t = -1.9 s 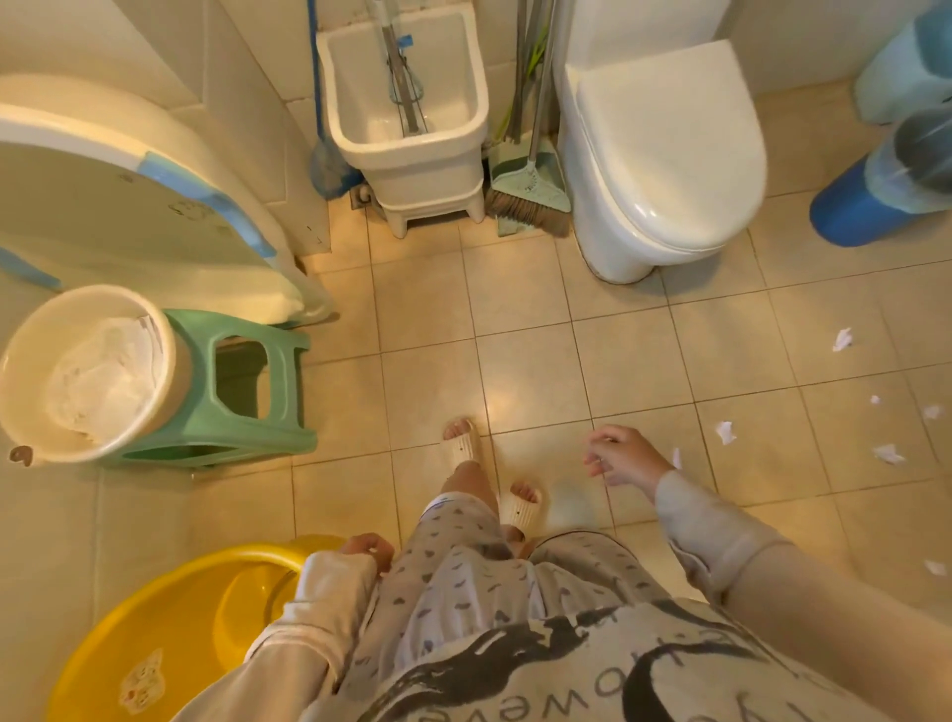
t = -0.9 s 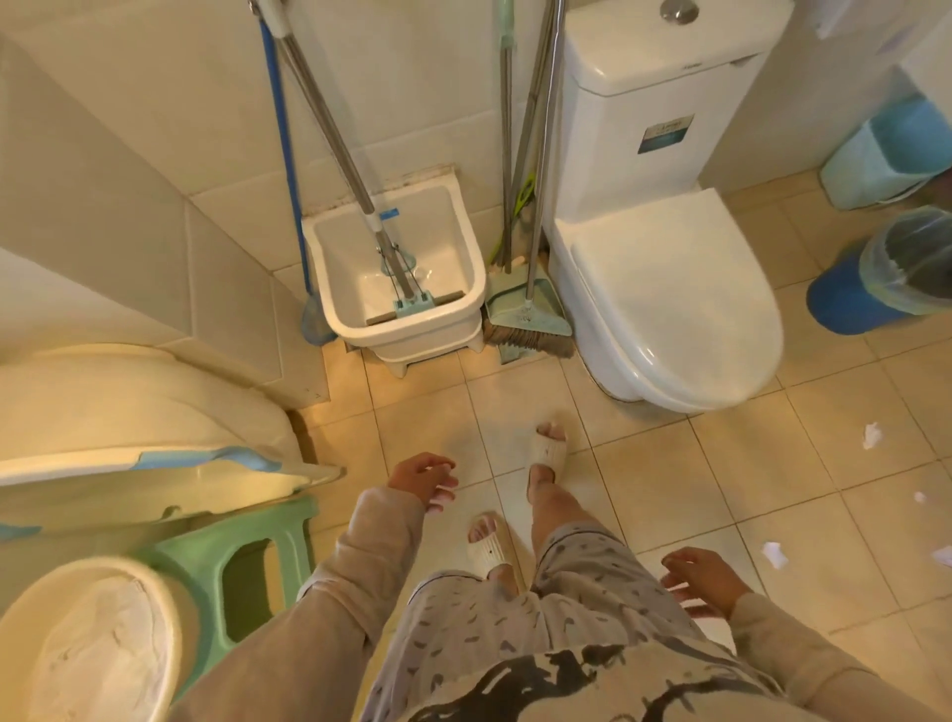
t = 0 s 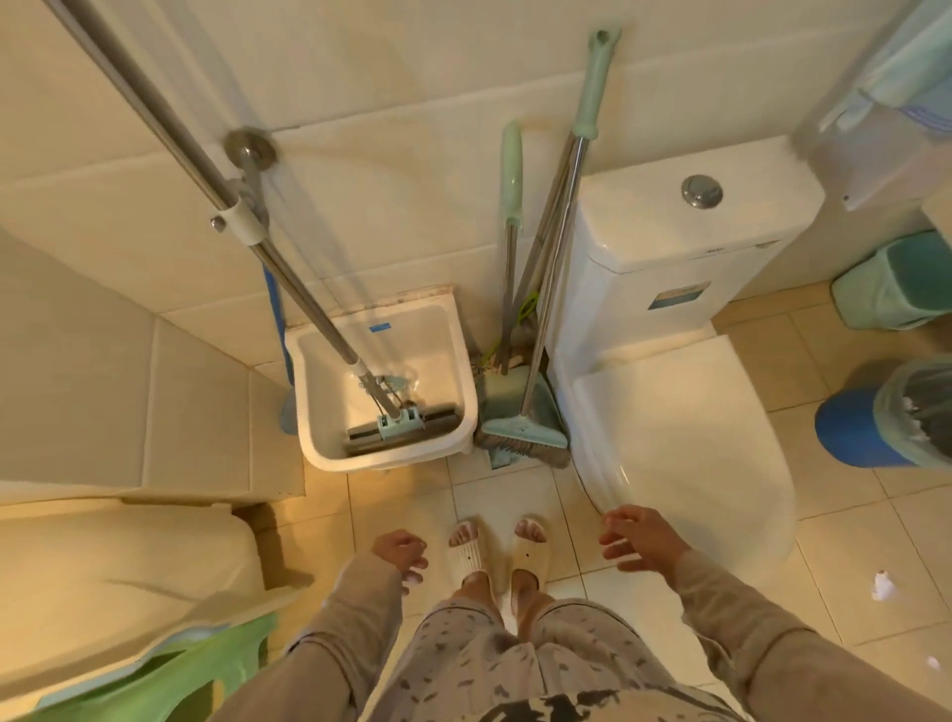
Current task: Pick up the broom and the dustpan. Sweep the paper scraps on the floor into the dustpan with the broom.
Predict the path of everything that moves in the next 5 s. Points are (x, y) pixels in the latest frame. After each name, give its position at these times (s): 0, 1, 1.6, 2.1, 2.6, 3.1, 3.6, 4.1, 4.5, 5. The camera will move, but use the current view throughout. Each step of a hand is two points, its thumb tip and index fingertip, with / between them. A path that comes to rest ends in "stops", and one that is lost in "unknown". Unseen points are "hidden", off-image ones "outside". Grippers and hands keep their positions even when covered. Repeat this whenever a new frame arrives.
green broom with steel handle: (552, 290) (552, 290) (552, 354) (555, 404) (527, 446) (509, 518) (495, 622) outside outside outside
green long-handled dustpan: (504, 380) (504, 380) (515, 328) (532, 367) (481, 380) (451, 457) (444, 606) outside outside outside
left hand: (418, 546)/(423, 551) (497, 183)/(526, 145) (503, 240)/(508, 236) (535, 288)/(535, 288) (502, 318)/(501, 316) (505, 424)/(514, 415) (506, 603)/(526, 565) (504, 710)/(523, 681) (513, 682)/(529, 662) outside
right hand: (606, 521)/(595, 525) (580, 165)/(556, 174) (586, 243)/(587, 223) (585, 323)/(601, 313) (527, 397)/(528, 413) (466, 552)/(461, 578) (435, 717)/outside outside outside outside

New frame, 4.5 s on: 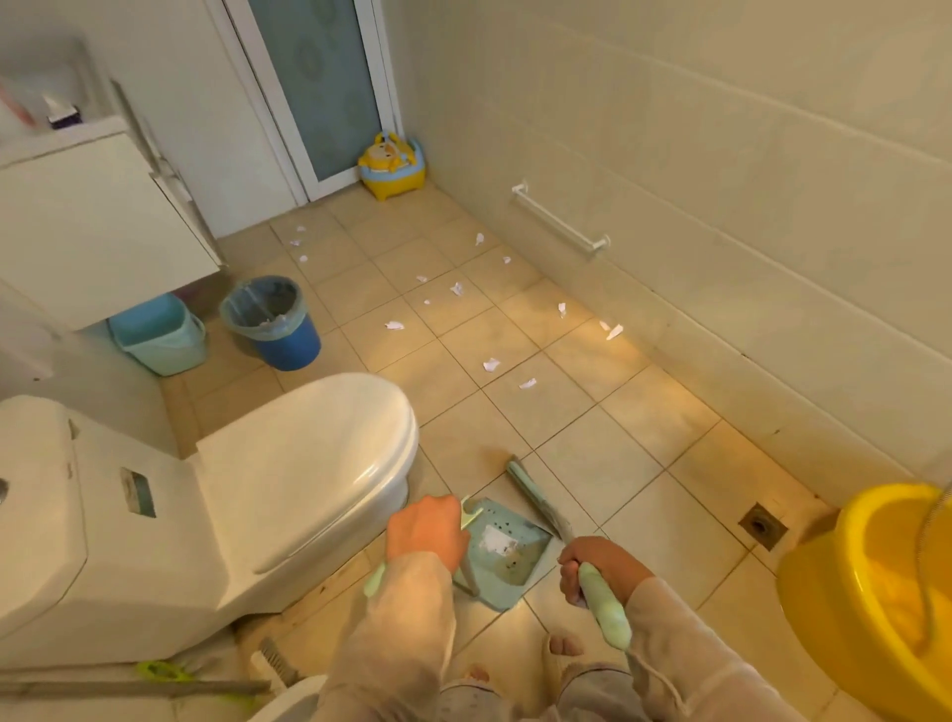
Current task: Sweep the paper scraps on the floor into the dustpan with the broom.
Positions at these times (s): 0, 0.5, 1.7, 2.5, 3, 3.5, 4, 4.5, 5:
green broom with steel handle: (565, 533) (580, 447) (633, 362) (608, 372) (599, 271) (573, 272) (598, 305) (622, 286) (664, 268)
green long-handled dustpan: (500, 551) (517, 456) (537, 349) (522, 352) (527, 309) (525, 294) (525, 296) (538, 296) (578, 259)
white paper scrap: (528, 384) (528, 384) (508, 405) hidden hidden hidden hidden hidden hidden
white paper scrap: (491, 365) (491, 365) (491, 365) (491, 365) (491, 365) (491, 365) (523, 282) hidden hidden
left hand: (453, 520)/(442, 514) (484, 419)/(469, 419) (505, 306)/(490, 311) (485, 301)/(480, 307) (478, 275)/(459, 283) (485, 267)/(467, 276) (489, 272)/(476, 280) (506, 266)/(491, 274) (546, 220)/(530, 226)
right hand: (573, 563)/(575, 564) (587, 473)/(592, 469) (664, 367)/(664, 360) (636, 381)/(639, 370) (628, 270)/(632, 255) (595, 274)/(598, 272) (629, 303)/(631, 289) (639, 286)/(650, 266) (672, 272)/(677, 253)

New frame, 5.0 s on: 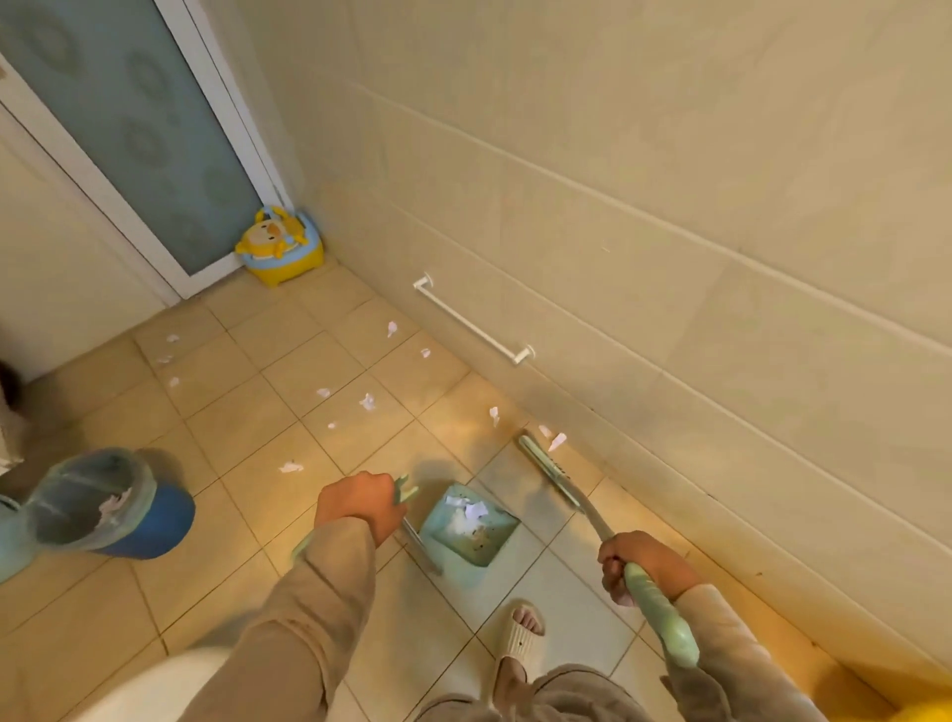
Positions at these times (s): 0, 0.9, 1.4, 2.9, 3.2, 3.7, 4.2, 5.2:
green broom with steel handle: (598, 523) (566, 488) (558, 461) (537, 467) (552, 462) (537, 484) (571, 498) (430, 366)
green long-handled dustpan: (467, 529) (459, 456) (451, 457) (446, 443) (450, 450) (448, 455) (448, 459) (336, 405)
white paper scrap: (558, 441) (487, 495) hidden hidden hidden hidden hidden hidden
white paper scrap: (494, 414) (494, 414) (494, 414) (459, 424) hidden hidden hidden hidden
left hand: (403, 491)/(383, 492) (419, 402)/(407, 403) (414, 411)/(405, 413) (409, 405)/(394, 406) (404, 405)/(391, 408) (409, 417)/(395, 418) (394, 429)/(376, 434) (274, 426)/(254, 449)
right hand: (610, 565)/(612, 566) (588, 529)/(592, 522) (572, 498)/(570, 495) (548, 499)/(554, 505) (575, 498)/(577, 494) (545, 518)/(552, 534) (603, 544)/(608, 537) (460, 391)/(457, 375)

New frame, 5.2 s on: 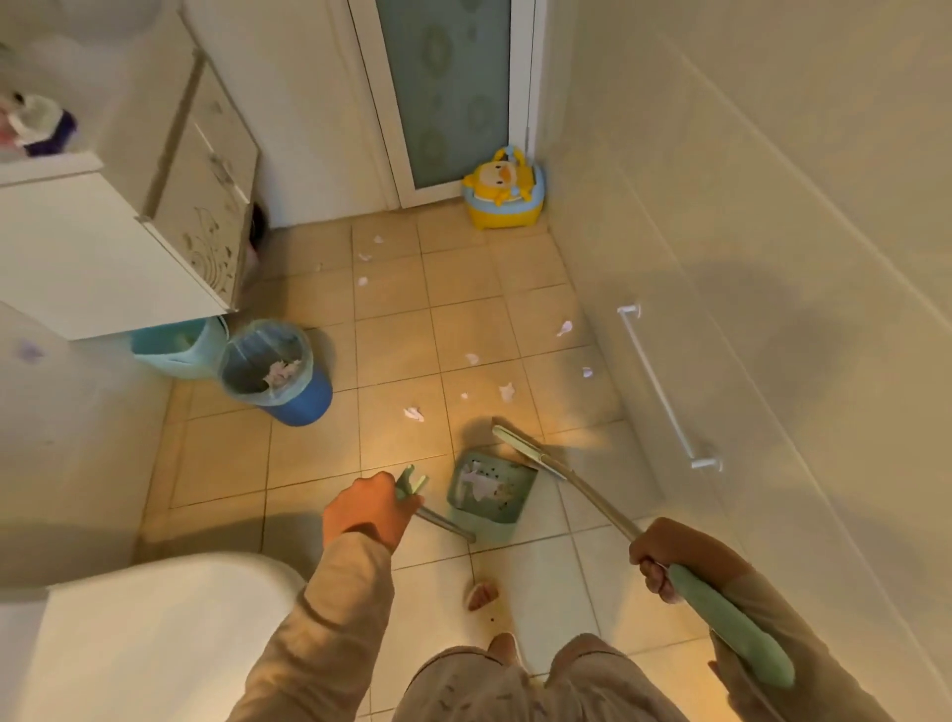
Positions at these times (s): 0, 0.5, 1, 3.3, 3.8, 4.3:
green broom with steel handle: (616, 517) (608, 361) (578, 323) (475, 318) (535, 350) (557, 312)
green long-handled dustpan: (488, 491) (495, 394) (506, 372) (447, 408) (452, 409) (469, 365)
left hand: (418, 485)/(388, 492) (437, 392)/(410, 403) (453, 367)/(431, 381) (394, 417)/(377, 435) (382, 404)/(362, 419) (418, 353)/(393, 362)
right hand: (636, 567)/(650, 570) (632, 392)/(634, 385) (598, 343)/(605, 341) (501, 333)/(507, 326) (575, 352)/(581, 343) (586, 327)/(592, 317)

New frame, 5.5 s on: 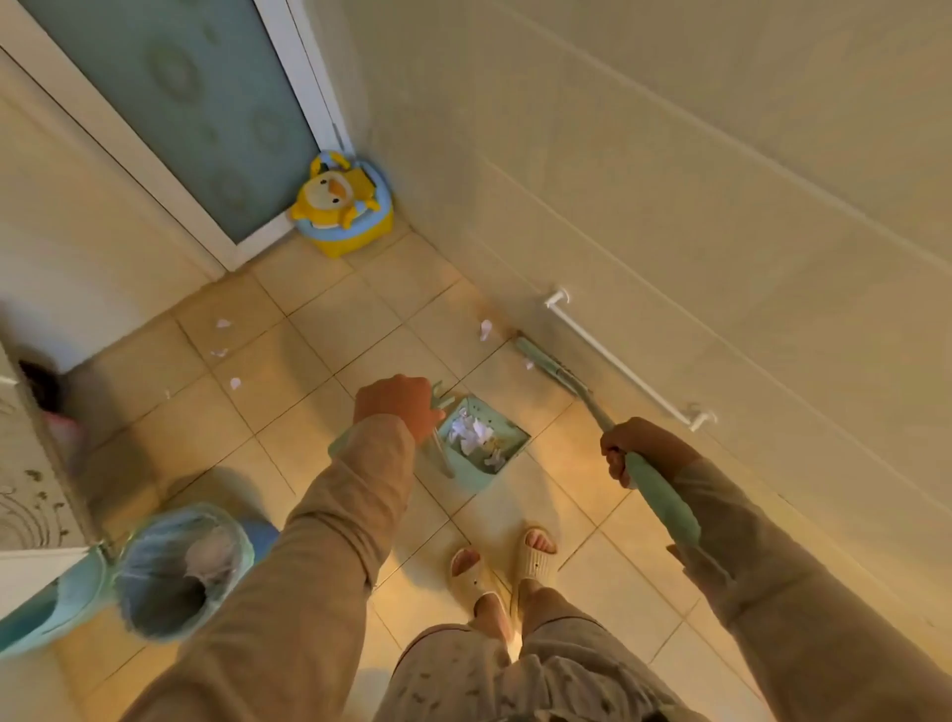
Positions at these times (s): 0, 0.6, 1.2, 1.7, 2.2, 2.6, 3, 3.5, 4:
green broom with steel handle: (598, 414) (584, 456) (584, 432) (576, 329) (554, 264) (551, 286) (552, 274) (526, 315) (515, 275)
green long-handled dustpan: (479, 439) (474, 432) (464, 430) (465, 351) (472, 315) (458, 316) (452, 325) (450, 328) (433, 322)
white paper scrap: (485, 329) (485, 329) (485, 329) (485, 329) (492, 248) (473, 283) hidden hidden hidden
left hand: (443, 399)/(415, 400) (434, 391)/(413, 385) (421, 385)/(397, 386) (407, 325)/(378, 331) (414, 293)/(388, 301) (409, 292)/(391, 300) (402, 295)/(388, 302) (401, 299)/(394, 310) (377, 310)/(361, 319)
right hand: (611, 454)/(613, 454) (607, 496)/(612, 497) (597, 470)/(606, 465) (591, 362)/(597, 352) (567, 287)/(576, 282) (581, 305)/(585, 299) (581, 291)/(584, 269) (551, 340)/(550, 329) (534, 302)/(541, 284)

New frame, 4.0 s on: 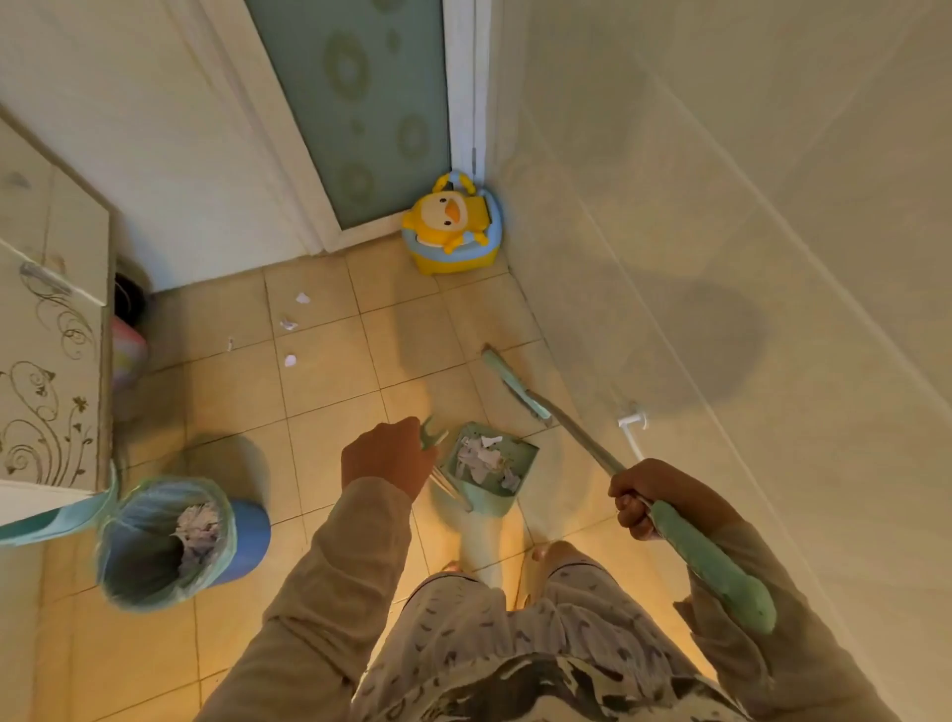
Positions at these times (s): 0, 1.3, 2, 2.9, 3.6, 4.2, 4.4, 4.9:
green broom with steel handle: (599, 454) (472, 238) (325, 156) (305, 140) (314, 161) (283, 123) (256, 101) (269, 94)
green long-handled dustpan: (488, 466) (390, 297) (291, 231) (273, 219) (272, 225) (258, 200) (250, 174) (254, 155)
white paper scrap: (287, 325) (287, 325) (287, 325) (287, 325) (287, 325) (287, 325) (287, 325) (210, 134)
white paper scrap: (302, 298) (302, 298) (302, 298) (302, 298) (302, 298) (302, 298) (302, 298) (231, 119)
left hand: (433, 433)/(413, 430) (338, 341)/(323, 360) (269, 272)/(262, 295) (244, 248)/(235, 271) (247, 244)/(242, 266) (239, 225)/(233, 249) (230, 202)/(222, 224) (240, 172)/(239, 190)
right hand: (610, 493)/(627, 488) (499, 254)/(500, 231) (366, 165)/(360, 136) (332, 134)/(322, 115) (344, 153)/(339, 143) (316, 125)/(309, 104) (287, 107)/(277, 85) (295, 101)/(293, 80)

